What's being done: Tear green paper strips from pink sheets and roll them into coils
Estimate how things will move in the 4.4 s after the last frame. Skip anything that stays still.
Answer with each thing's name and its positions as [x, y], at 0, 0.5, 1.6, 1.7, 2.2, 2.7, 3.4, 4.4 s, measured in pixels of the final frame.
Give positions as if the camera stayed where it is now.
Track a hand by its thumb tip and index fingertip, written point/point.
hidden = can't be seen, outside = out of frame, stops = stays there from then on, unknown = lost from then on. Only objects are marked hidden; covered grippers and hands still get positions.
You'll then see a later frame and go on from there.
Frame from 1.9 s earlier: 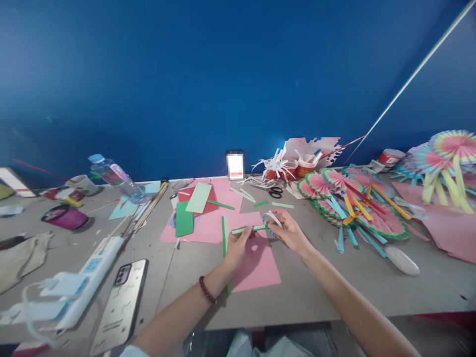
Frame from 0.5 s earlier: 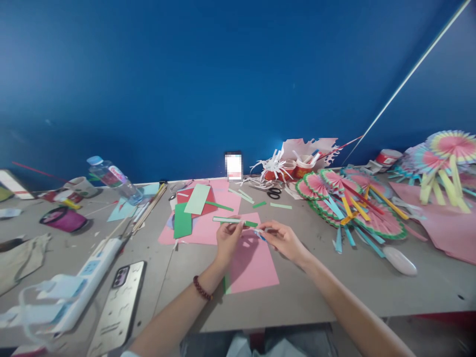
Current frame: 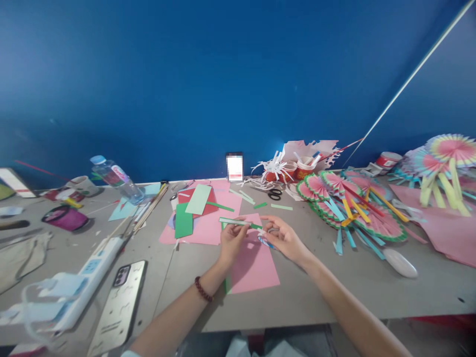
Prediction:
left hand: [251, 223]/[245, 219] [256, 227]/[252, 224] [258, 229]/[253, 226] [257, 229]/[252, 225] [253, 224]/[249, 223] [252, 225]/[249, 223] [260, 232]/[255, 227] [260, 233]/[256, 235]
right hand: [262, 233]/[258, 219] [262, 231]/[259, 220] [263, 234]/[258, 221] [264, 234]/[259, 222] [263, 234]/[264, 236] stops

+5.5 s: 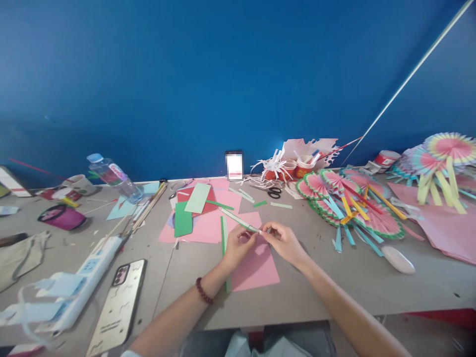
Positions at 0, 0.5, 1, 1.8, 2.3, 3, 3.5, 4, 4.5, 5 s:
thin tape roll: [271, 233] [270, 236] [269, 238] [268, 241] stops
left hand: [260, 233]/[258, 237] [255, 233]/[256, 236] [253, 235]/[259, 232] [251, 233]/[252, 236] [253, 234]/[254, 236] [252, 226]/[254, 232] [252, 223]/[251, 238] [252, 224]/[252, 236] [251, 223]/[252, 233] [259, 229]/[256, 235]

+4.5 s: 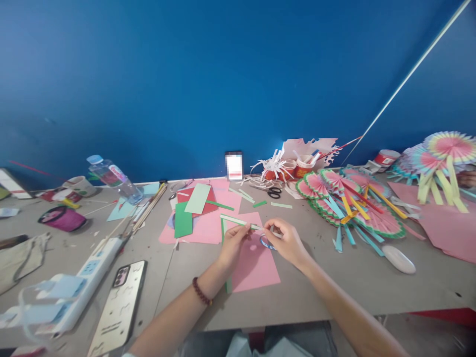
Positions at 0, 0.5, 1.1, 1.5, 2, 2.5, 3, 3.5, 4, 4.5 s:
two-tone green paper strip: [239, 221] [242, 220] [239, 220] [241, 222] [241, 222] [241, 223] [240, 223] [239, 223] [246, 230] [247, 228]
left hand: [251, 223]/[252, 233] [260, 229]/[256, 235] [255, 226]/[253, 236] [260, 230]/[259, 233] stops
right hand: [265, 230]/[266, 234] [264, 231]/[264, 236] [263, 231]/[264, 236] [263, 231]/[263, 234] [260, 232]/[259, 227] [260, 234]/[260, 235] [261, 232]/[260, 231] [260, 232]/[260, 235] stops

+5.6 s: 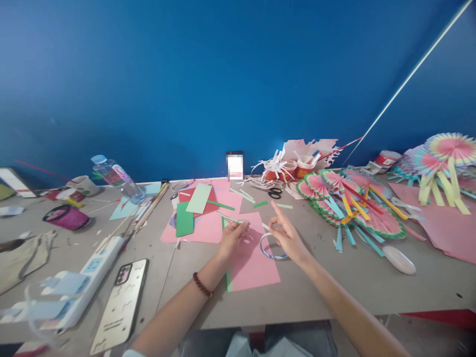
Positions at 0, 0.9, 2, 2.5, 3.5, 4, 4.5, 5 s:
two-tone green paper strip: [234, 220] [239, 220] [262, 220] [258, 230] [259, 230] [262, 226] [253, 223] [252, 220]
thin tape roll: [274, 246] [280, 229] stops
white tape backing strip: hidden hidden hidden hidden hidden [306, 199] [289, 142] [280, 166]
left hand: [250, 221]/[247, 230] [261, 230]/[254, 234] [263, 237]/[259, 240] [261, 233]/[260, 234] [259, 233]/[259, 236] [261, 233]/[257, 236] [255, 227]/[252, 229] [256, 226]/[252, 229]
right hand: [271, 229]/[266, 207] [267, 233]/[259, 212] [262, 228]/[264, 219] [264, 228]/[260, 230] [264, 228]/[264, 231] [315, 199]/[317, 202] [294, 158]/[290, 160] [280, 171]/[277, 165]

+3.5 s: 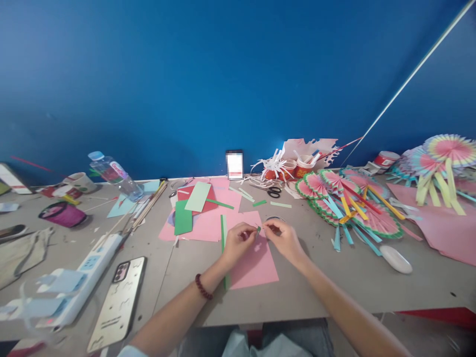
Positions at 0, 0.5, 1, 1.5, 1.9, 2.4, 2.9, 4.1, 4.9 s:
two-tone green paper strip: [258, 229] [261, 225] [252, 222] [251, 218] [246, 219] stops
white tape backing strip: hidden [305, 198] [289, 141] [280, 165] hidden hidden hidden hidden hidden
white tape backing strip: hidden hidden hidden hidden hidden hidden hidden [286, 189] [276, 167]
left hand: [257, 232]/[257, 235] [260, 232]/[255, 235] [254, 226]/[251, 227] [255, 224]/[251, 227] [248, 220]/[249, 226] [252, 223]/[251, 227] [254, 224]/[250, 229] [247, 220]/[240, 225] [248, 220]/[242, 227]
right hand: [263, 226]/[263, 230] [314, 198]/[316, 201] [294, 157]/[290, 159] [280, 170]/[276, 164] [256, 218]/[251, 221] [257, 223]/[249, 225] [258, 224]/[250, 226] [284, 187]/[287, 189] [276, 165]/[273, 166]

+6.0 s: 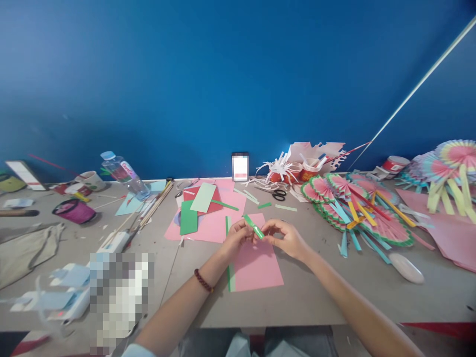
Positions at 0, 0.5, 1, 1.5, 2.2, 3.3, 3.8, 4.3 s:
two-tone green paper strip: [254, 228] [256, 228] [258, 229] [261, 235] [270, 247] [278, 221] [264, 235] [256, 236]
thin tape roll: [282, 230] [282, 230] [282, 230] [291, 225] stops
pink sheet with green border: [254, 254] [254, 254] [254, 254] [254, 254] [254, 254] [262, 261] [283, 267] [284, 268]
left hand: [256, 228]/[252, 232] [263, 235]/[257, 238] [260, 232]/[254, 236] [267, 243]/[262, 244] [275, 261]/[269, 261] [260, 244]/[260, 231] [273, 269]/[265, 248] [270, 264]/[265, 248]
right hand: [261, 240]/[261, 234] [266, 242]/[270, 238] [267, 230]/[269, 233] [288, 221]/[282, 221] [265, 232]/[256, 236] [276, 223]/[277, 224] [258, 234]/[265, 234] [252, 234]/[257, 236]

